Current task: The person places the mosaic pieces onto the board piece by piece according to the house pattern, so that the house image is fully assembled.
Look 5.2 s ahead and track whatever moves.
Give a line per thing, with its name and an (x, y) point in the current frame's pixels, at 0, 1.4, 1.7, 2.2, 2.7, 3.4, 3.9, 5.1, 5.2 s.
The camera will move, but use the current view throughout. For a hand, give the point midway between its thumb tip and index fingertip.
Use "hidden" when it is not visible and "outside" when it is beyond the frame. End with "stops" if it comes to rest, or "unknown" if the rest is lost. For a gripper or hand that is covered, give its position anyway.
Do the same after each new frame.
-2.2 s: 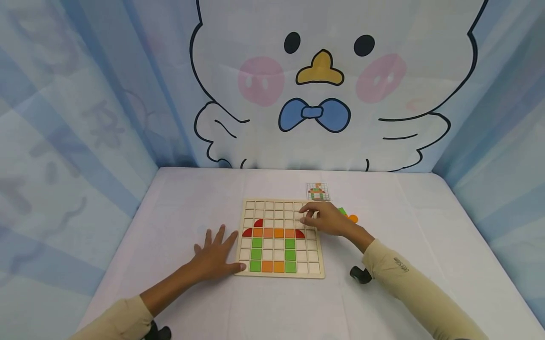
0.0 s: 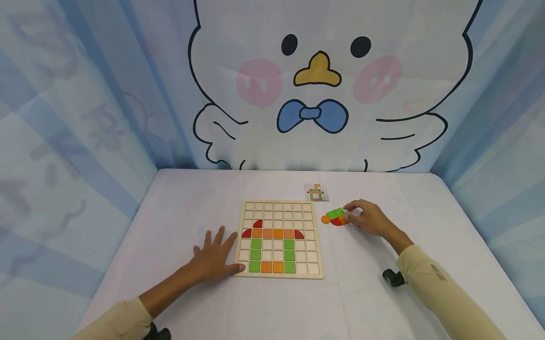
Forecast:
green square tile: (339, 212) (340, 213) (340, 213) (325, 213) (306, 217) (284, 222) (274, 223) (267, 224) (267, 224)
right hand: (346, 212) (340, 211) (339, 208) (326, 212) (308, 216) (286, 221) (275, 221) (269, 223) (269, 223)

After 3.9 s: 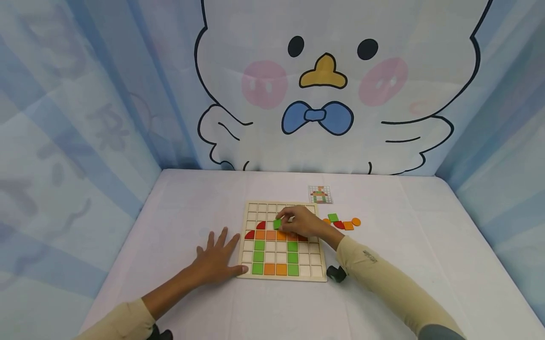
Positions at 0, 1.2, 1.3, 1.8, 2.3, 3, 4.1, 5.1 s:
right hand: (279, 223) (272, 225) (272, 224) (274, 221) (300, 218) (332, 218) stops

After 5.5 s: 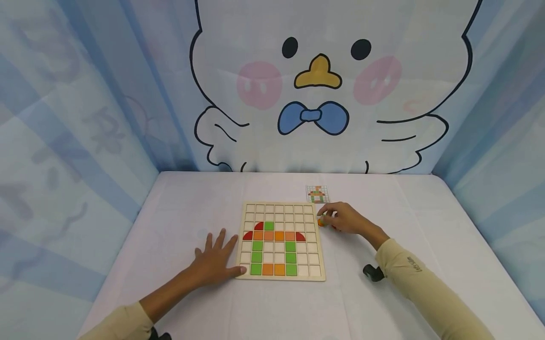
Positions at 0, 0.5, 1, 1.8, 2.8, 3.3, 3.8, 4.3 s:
green square tile: (322, 218) (309, 220) (300, 221) (283, 226) stops
right hand: (321, 217) (309, 219) (301, 219) (284, 225) (281, 225) (283, 223) (309, 211) (332, 215)

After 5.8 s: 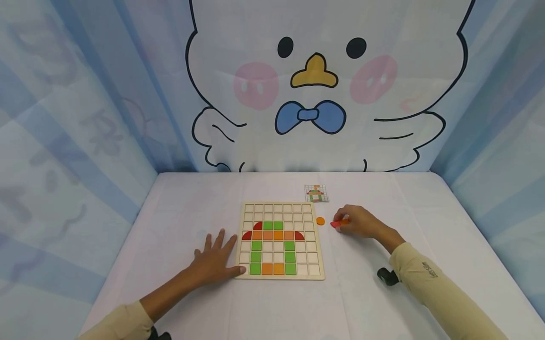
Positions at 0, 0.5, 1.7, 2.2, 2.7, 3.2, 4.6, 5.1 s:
red quarter-circle tile: (336, 224) (334, 223) (330, 220) (324, 223) (316, 222) (302, 224) (287, 225) (288, 226)
right hand: (336, 225) (334, 223) (325, 225) (319, 227) (313, 225) (302, 223) (288, 226) (297, 223)

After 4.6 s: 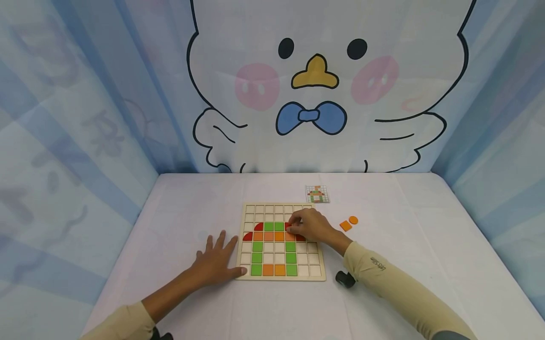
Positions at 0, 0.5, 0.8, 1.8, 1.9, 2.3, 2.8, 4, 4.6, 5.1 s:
orange square tile: (345, 226) (345, 226) (345, 226) (345, 226) (345, 226) (345, 226) (345, 226) (343, 227) (335, 224) (313, 224)
right hand: (289, 227) (297, 223) (316, 216) (348, 209) (348, 209) (349, 216) (346, 224) (341, 227) (332, 225) (314, 222)

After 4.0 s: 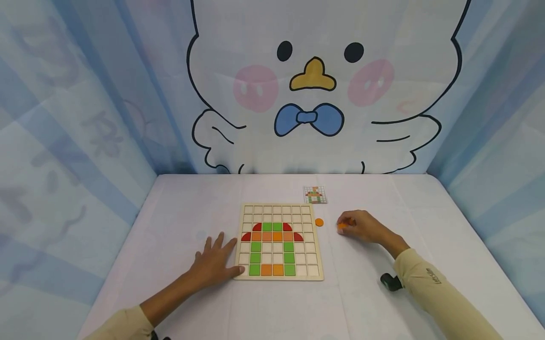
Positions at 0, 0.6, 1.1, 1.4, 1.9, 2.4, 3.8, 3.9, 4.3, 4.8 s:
orange square tile: (341, 228) (333, 224) (311, 224) (303, 222) (294, 217) (284, 217) (276, 218) stops
right hand: (339, 227) (329, 225) (312, 223) (304, 220) (295, 217) (285, 216) (279, 217) (280, 216) (291, 212) (327, 212)

